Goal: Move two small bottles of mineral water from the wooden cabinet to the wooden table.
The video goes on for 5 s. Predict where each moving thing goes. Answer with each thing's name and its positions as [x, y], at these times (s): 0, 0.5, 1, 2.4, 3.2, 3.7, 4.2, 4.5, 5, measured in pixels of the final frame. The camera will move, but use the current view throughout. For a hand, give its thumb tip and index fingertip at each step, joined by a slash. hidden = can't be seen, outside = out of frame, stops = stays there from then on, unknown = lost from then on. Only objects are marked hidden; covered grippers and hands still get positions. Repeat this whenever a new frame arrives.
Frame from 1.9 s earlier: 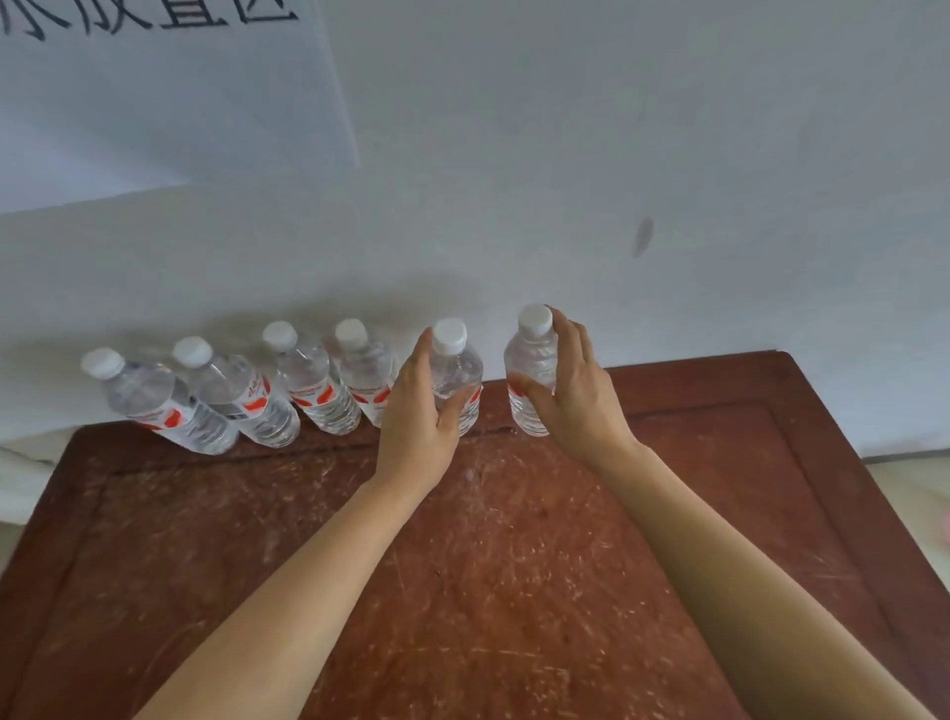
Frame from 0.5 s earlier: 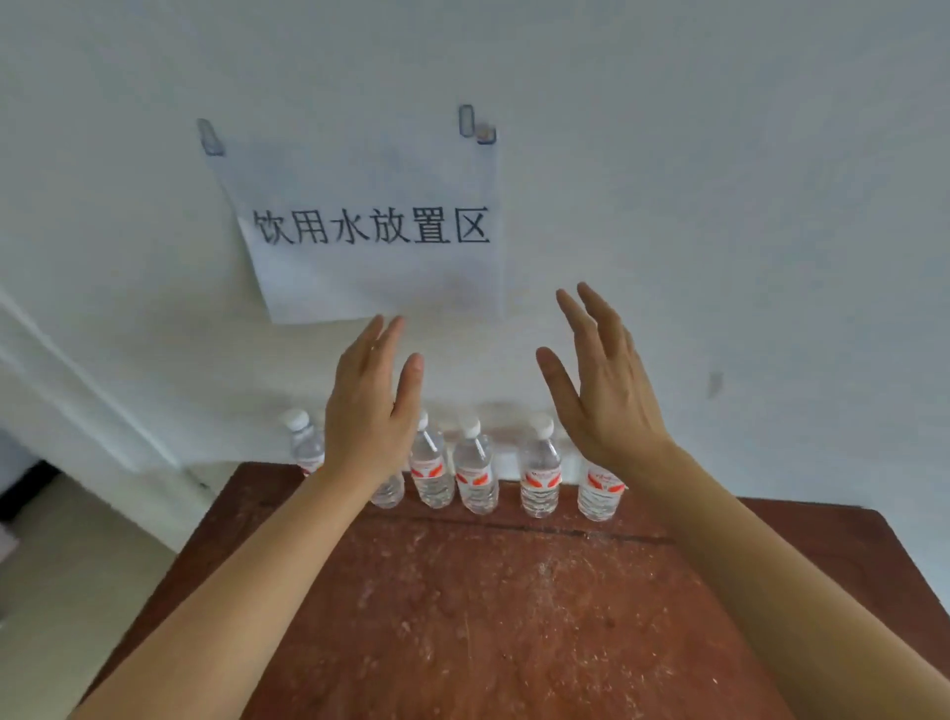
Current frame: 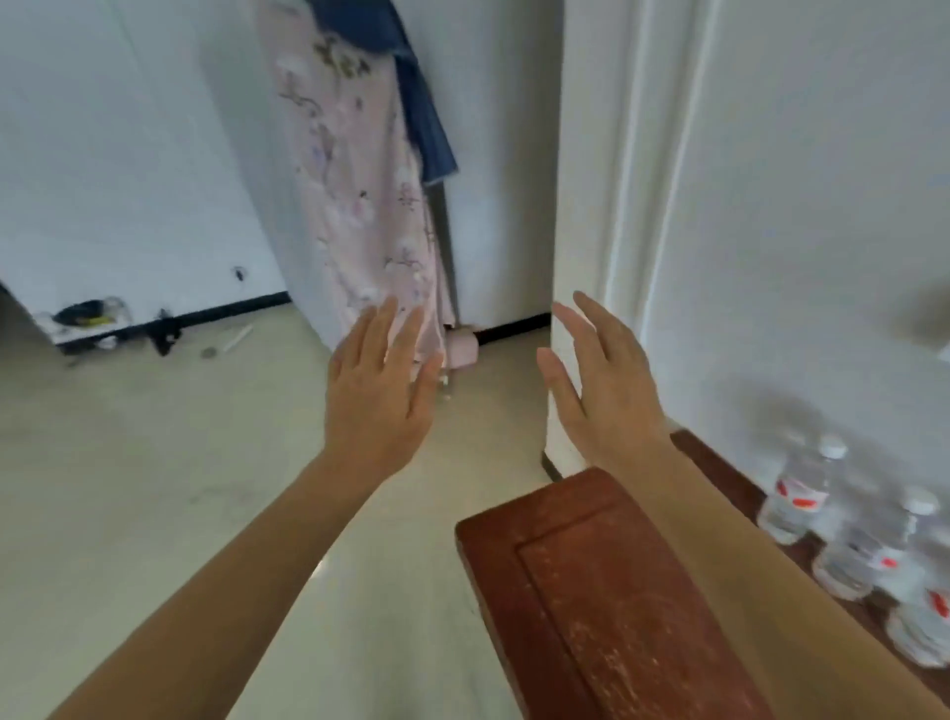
left hand: [428, 355]/[414, 314] outside outside outside unknown
right hand: [546, 349]/[556, 312] outside outside outside outside outside outside outside outside

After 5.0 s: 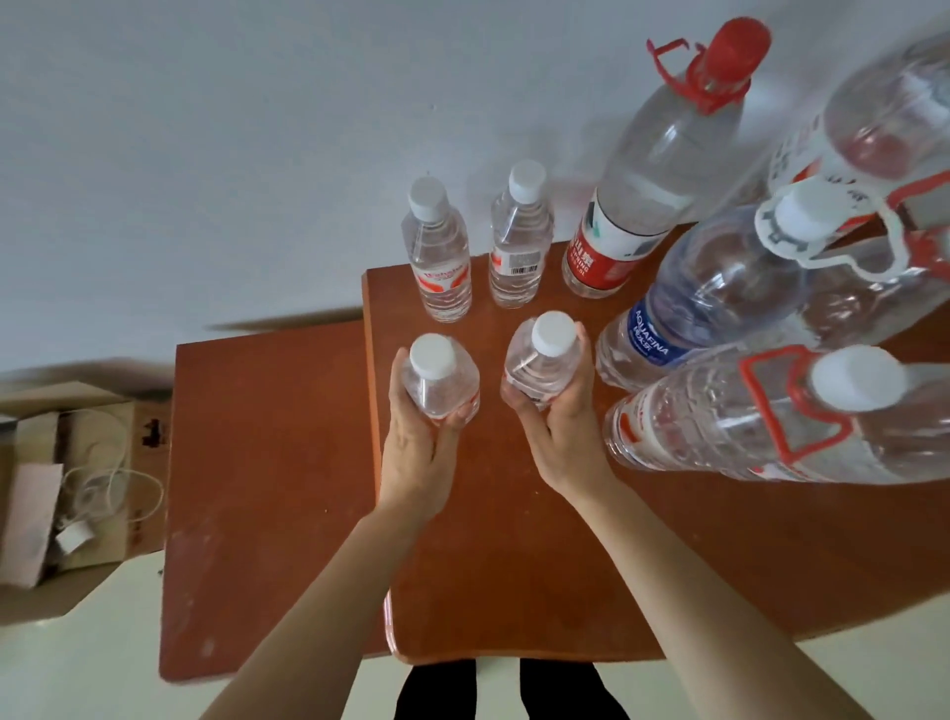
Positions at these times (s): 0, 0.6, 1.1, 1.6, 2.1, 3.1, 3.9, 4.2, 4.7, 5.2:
small water bottle with white cap: [441, 379] outside hidden hidden hidden hidden hidden hidden hidden hidden
small water bottle with white cap: [542, 358] [215, 279] hidden hidden hidden hidden hidden hidden hidden hidden
left hand: [463, 398]/[406, 349] outside unknown
right hand: [509, 386]/[574, 323] [184, 405]/[212, 74] unknown

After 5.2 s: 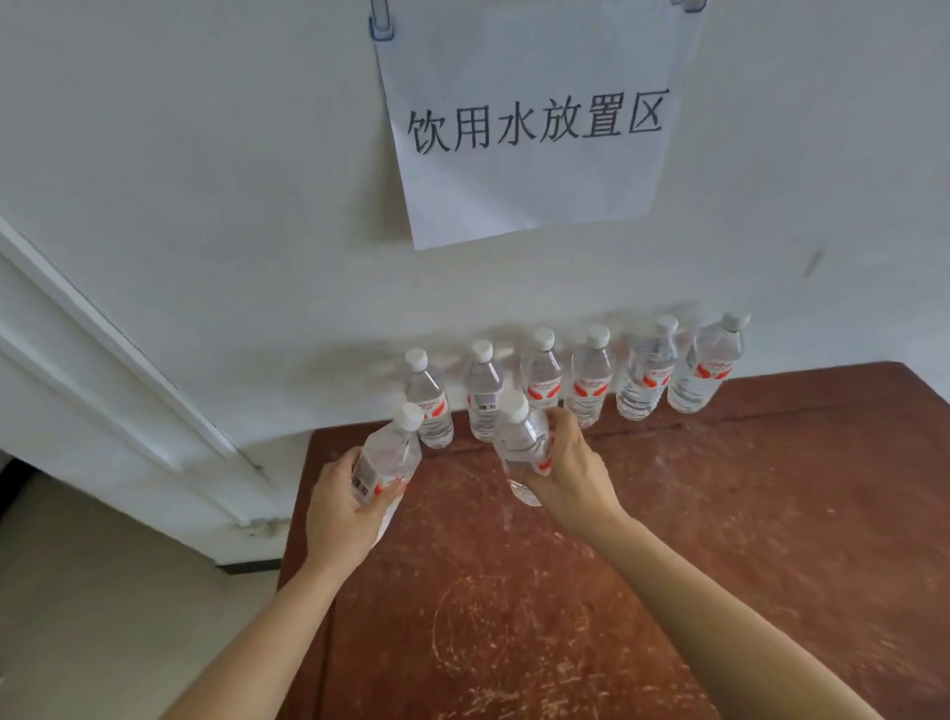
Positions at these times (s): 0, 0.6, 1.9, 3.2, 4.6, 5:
small water bottle with white cap: [524, 445] [455, 446] hidden hidden hidden hidden
left hand: [404, 479]/[370, 449] [394, 469]/[381, 432] unknown
right hand: [508, 462]/[541, 414] [448, 471]/[472, 418] unknown

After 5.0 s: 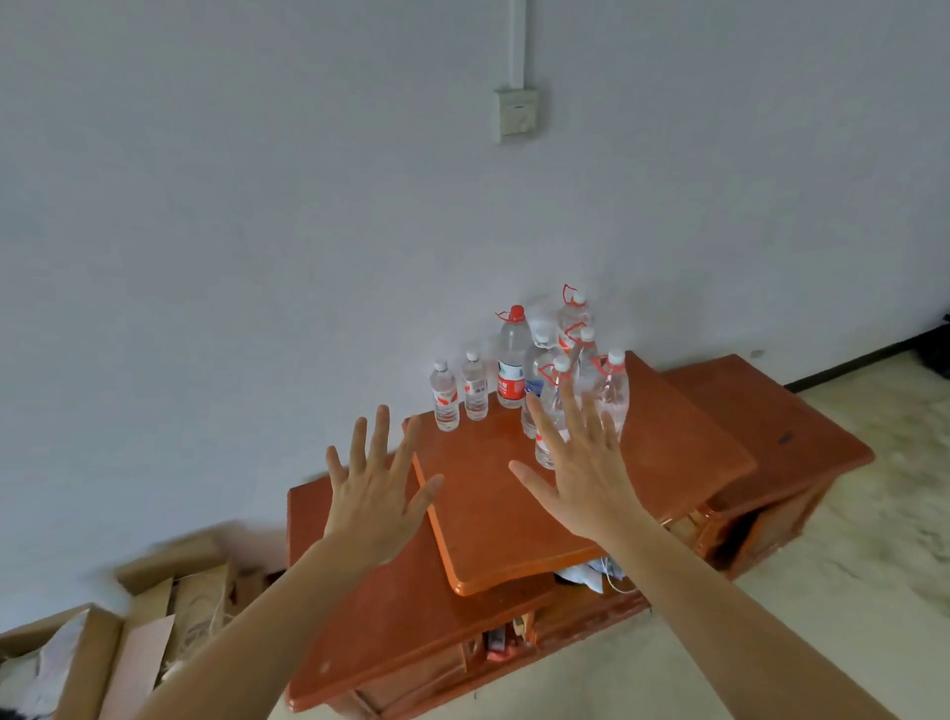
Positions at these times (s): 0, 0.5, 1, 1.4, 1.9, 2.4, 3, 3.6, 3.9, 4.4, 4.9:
small water bottle with white cap: [444, 396] [444, 396] [444, 396] [441, 395] [444, 413] [451, 468] [392, 464] outside hidden hidden hidden
small water bottle with white cap: [475, 386] [475, 386] [475, 386] [475, 382] [481, 405] [504, 466] [480, 402] outside hidden hidden hidden
left hand: [438, 475]/[412, 416] [425, 354]/[403, 335] [454, 393]/[422, 368] [444, 408]/[428, 387] [448, 428]/[435, 402] [462, 479]/[442, 457] [409, 472]/[374, 457] outside unknown
right hand: [513, 459]/[538, 390] [470, 364]/[485, 317] [476, 395]/[490, 349] [465, 401]/[480, 374] [469, 422]/[485, 403] [487, 475]/[508, 463] [466, 417]/[483, 403] outside unknown

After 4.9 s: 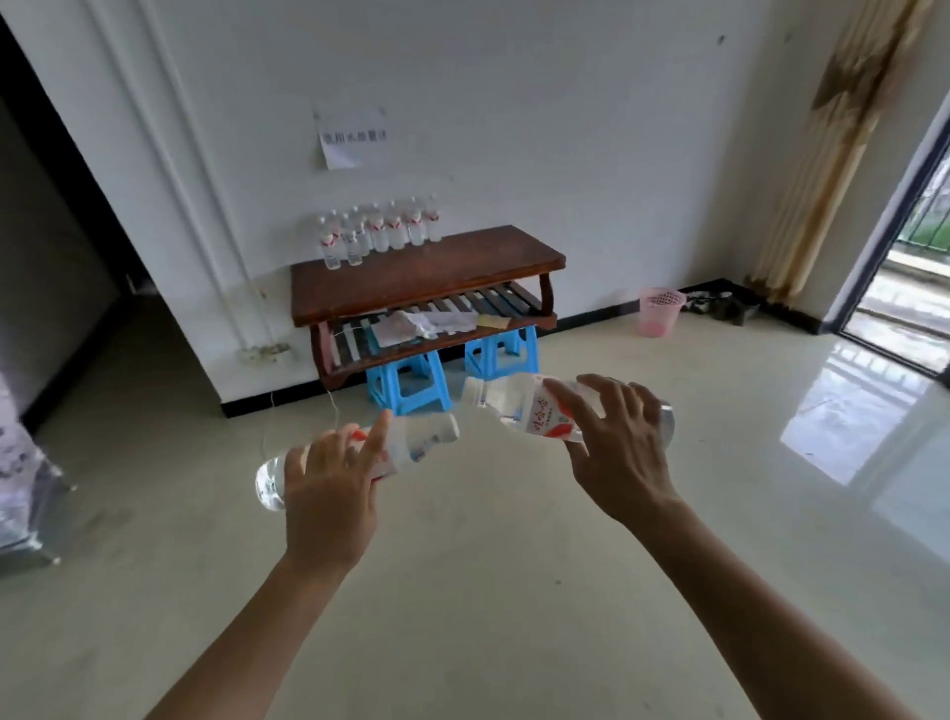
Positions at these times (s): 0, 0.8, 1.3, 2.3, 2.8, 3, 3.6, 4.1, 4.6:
small water bottle with white cap: [356, 460] [381, 262] [409, 212] [363, 226] [371, 232] [371, 236] stops
small water bottle with white cap: [564, 410] [494, 247] [475, 200] [407, 216] [407, 224] [402, 228] [387, 235] stops
left hand: [369, 480]/[379, 413] [388, 273]/[389, 235] [416, 225]/[409, 195] [372, 225]/[359, 218] [378, 232]/[368, 222] [375, 234]/[367, 229] [374, 236]/[366, 232] [380, 260]/[375, 266] [395, 282]/[393, 281]
right hand: [565, 446]/[555, 381] [500, 269]/[486, 230] [480, 218]/[474, 188] [401, 220]/[411, 209] [403, 228]/[410, 220] [400, 233]/[406, 224] [391, 239]/[387, 227] [411, 254]/[414, 257] [423, 272]/[428, 269]

